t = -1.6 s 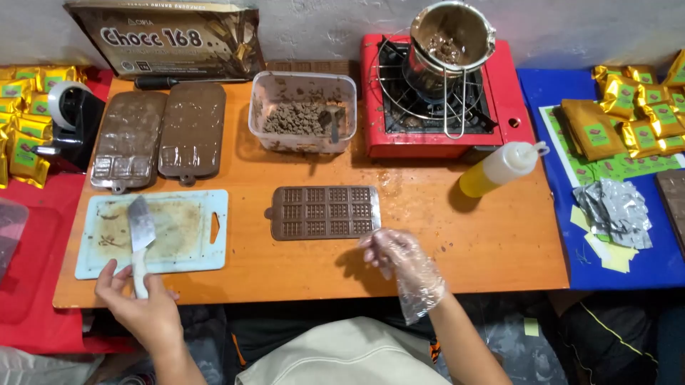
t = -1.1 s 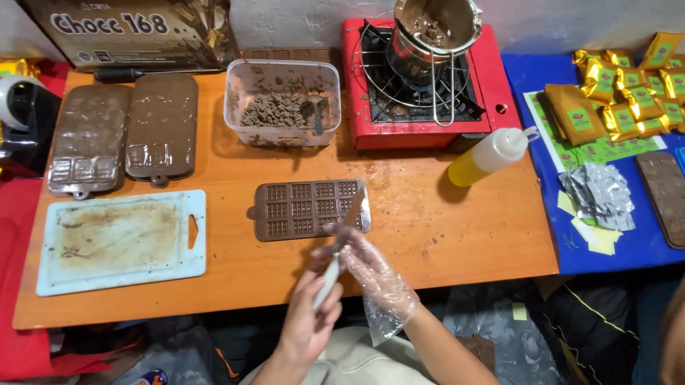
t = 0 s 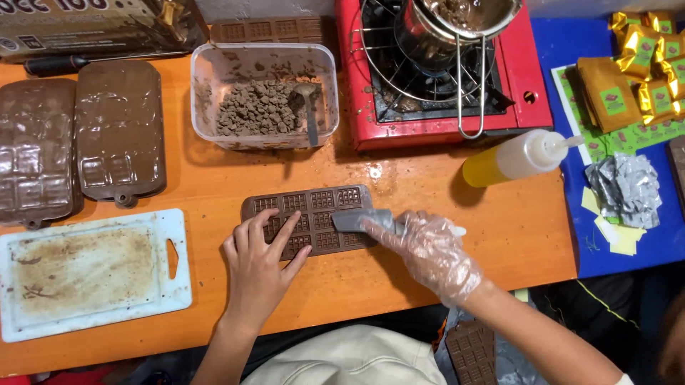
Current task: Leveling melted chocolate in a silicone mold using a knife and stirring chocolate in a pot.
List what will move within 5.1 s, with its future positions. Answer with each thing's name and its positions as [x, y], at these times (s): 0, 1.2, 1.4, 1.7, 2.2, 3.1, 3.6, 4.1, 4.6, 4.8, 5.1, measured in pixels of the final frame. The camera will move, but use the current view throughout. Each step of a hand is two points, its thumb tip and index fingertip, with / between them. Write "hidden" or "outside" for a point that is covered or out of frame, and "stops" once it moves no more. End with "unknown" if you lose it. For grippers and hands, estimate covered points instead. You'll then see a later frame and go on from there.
knife with white handle: [392, 225] [363, 224] [362, 235] [362, 225] [365, 247] [368, 246] [362, 241] [327, 230] [293, 213] [294, 223] [296, 218]
brown silicone chocolate mold with twelve cavities: [308, 221] [306, 228] [304, 229] [302, 229] [302, 230] [300, 228] [299, 230] [297, 229] [285, 231] stops
left hand: [306, 249]/[296, 214] [301, 249]/[280, 216] [300, 250]/[278, 216] [300, 250]/[278, 216] [282, 250]/[276, 219] [286, 255]/[276, 220] [287, 254]/[250, 214] [246, 253]/[233, 240] [247, 271]/[245, 251] stops
right hand: [418, 237]/[364, 221] [377, 246]/[340, 224] [378, 259]/[340, 233] [378, 245]/[338, 221] [387, 264]/[339, 241] [389, 266]/[345, 242] [374, 254]/[337, 235] [341, 243]/[301, 226] [312, 229]/[264, 210] [324, 234]/[266, 218] [326, 229]/[266, 214]

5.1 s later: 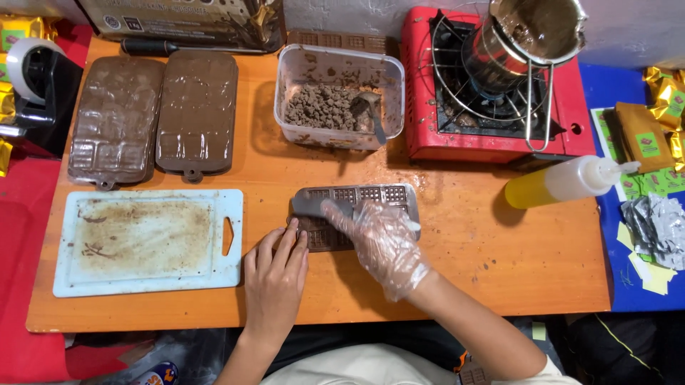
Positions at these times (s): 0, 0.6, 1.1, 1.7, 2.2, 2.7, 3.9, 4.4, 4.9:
knife with white handle: [351, 213] [349, 210] [351, 208] [347, 211] [353, 206] [356, 222] [356, 206] [376, 198] [470, 229]
left hand: [304, 254]/[305, 235] [305, 254]/[306, 235] [305, 256]/[307, 235] [305, 254]/[307, 236] [304, 252]/[303, 237] [320, 264]/[317, 251] [318, 264]/[318, 250] [319, 264]/[318, 248] [326, 241]/[323, 232]
right hand: [377, 228]/[325, 204] [365, 227]/[323, 204] [369, 226]/[325, 199] [365, 226]/[322, 200] [379, 240]/[328, 198] [376, 235]/[329, 214] [371, 221]/[327, 198] [395, 248]/[350, 181] [481, 243]/[463, 219]

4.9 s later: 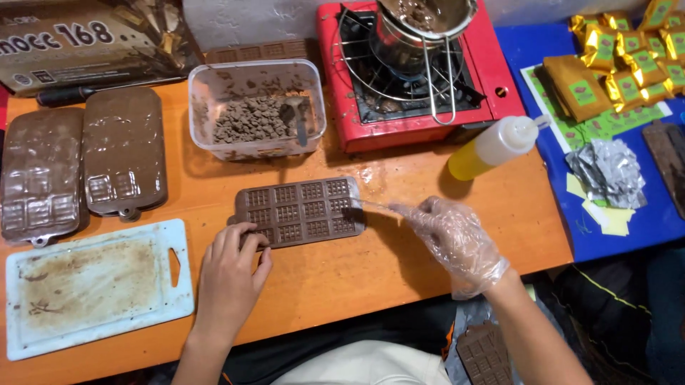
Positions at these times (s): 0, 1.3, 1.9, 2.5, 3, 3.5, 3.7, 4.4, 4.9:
knife with white handle: [405, 213] [414, 222] [417, 238] [423, 222] [423, 225] [348, 260] [346, 263] [338, 228] [332, 200]
brown silicone chocolate mold with twelve cavities: [300, 212] [303, 213] [302, 213] [298, 213] [288, 227] [253, 247] stops
left hand: [266, 253]/[262, 245] [354, 268]/[351, 243] [353, 271]/[350, 243] [361, 249]/[356, 224] [319, 291]/[322, 285] [297, 309]/[301, 293] stops
right hand: [420, 223]/[394, 204] [445, 224]/[389, 214] [444, 244]/[388, 233] [420, 240]/[427, 225] [440, 227]/[411, 208] [366, 288]/[324, 262] [373, 266]/[320, 268] [360, 237]/[312, 232] [383, 259]/[306, 200]

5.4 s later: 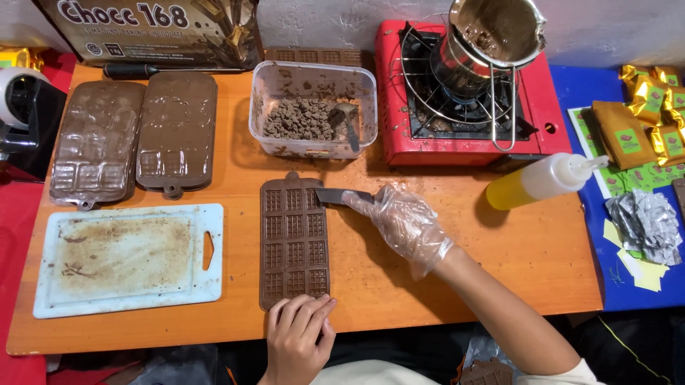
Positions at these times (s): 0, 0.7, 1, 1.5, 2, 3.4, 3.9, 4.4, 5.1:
knife with white handle: [371, 201] [371, 209] [370, 198] [368, 199] [355, 207] [334, 191] [322, 187] [317, 192] [392, 208]
left hand: [323, 315]/[333, 302] [324, 314]/[334, 303] [324, 315]/[334, 302] [323, 318]/[335, 304] [325, 315]/[333, 302] [324, 315]/[333, 301] [324, 315]/[333, 301] [323, 316]/[331, 302] [334, 281]/[301, 242]
right hand: [411, 279]/[348, 192] [416, 288]/[347, 201] [409, 279]/[349, 186] [382, 205]/[343, 189] [403, 277]/[331, 199] [371, 266]/[308, 182] [341, 201]/[294, 178] [336, 199]/[284, 183] [401, 229]/[381, 199]

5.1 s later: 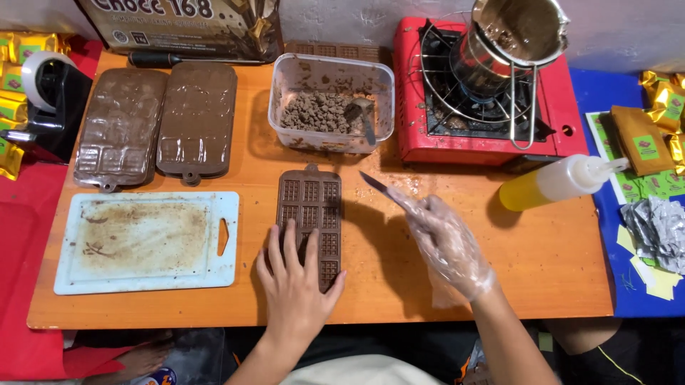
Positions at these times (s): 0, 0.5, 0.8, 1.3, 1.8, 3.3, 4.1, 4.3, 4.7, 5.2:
knife with white handle: [405, 201] [428, 234] [406, 248] [403, 241] [406, 227] [379, 209] [353, 214] [353, 202] [326, 213] [320, 205]
brown silicone chocolate mold with twelve cavities: [309, 232] [336, 217] [338, 218] [334, 218] [334, 216] [332, 217] stops
left hand: [343, 272]/[314, 231] [314, 257]/[335, 243] [338, 271]/[344, 245] [341, 274]/[345, 247] [342, 273]/[346, 245] [342, 274]/[345, 245] [342, 274]/[341, 250] [340, 274]/[342, 247] [335, 279]/[329, 267] [334, 280]/[330, 270]
right hand: [413, 223]/[395, 192] [436, 252]/[410, 223] [419, 264]/[383, 243] [417, 253]/[378, 237] [419, 243]/[384, 220] [403, 235]/[354, 200] [369, 225]/[328, 205] [327, 197]/[352, 222] [338, 229]/[299, 206] [293, 201]/[324, 223]

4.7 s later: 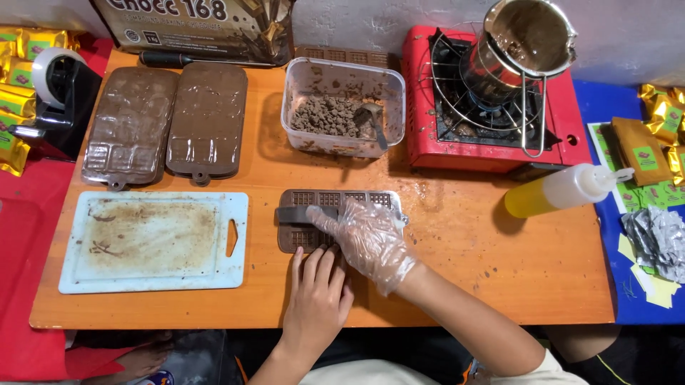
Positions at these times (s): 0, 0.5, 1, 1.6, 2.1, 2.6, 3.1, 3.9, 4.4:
knife with white handle: [336, 217] [333, 208] [334, 203] [339, 247] [343, 236] [338, 218] [373, 183] [424, 228] [421, 219]
brown silicone chocolate mold with twelve cavities: [340, 221] [338, 222] [338, 222] [338, 222] [339, 221] [341, 221] [343, 220] [351, 230] [353, 231]
left hand: [346, 283]/[340, 271] [344, 284]/[340, 274] [345, 284]/[339, 274] [336, 304]/[339, 278] [341, 296]/[345, 269] [347, 289]/[343, 278] [348, 281]/[346, 254] [350, 265]/[358, 229] [346, 269]/[366, 235]
right hand: [348, 233]/[310, 209] [306, 204]/[335, 226] [343, 214]/[303, 194] [343, 262]/[312, 241] [346, 252]/[316, 231] [350, 232]/[315, 212] [374, 187]/[362, 166] [424, 242]/[408, 215] [427, 227]/[400, 210]

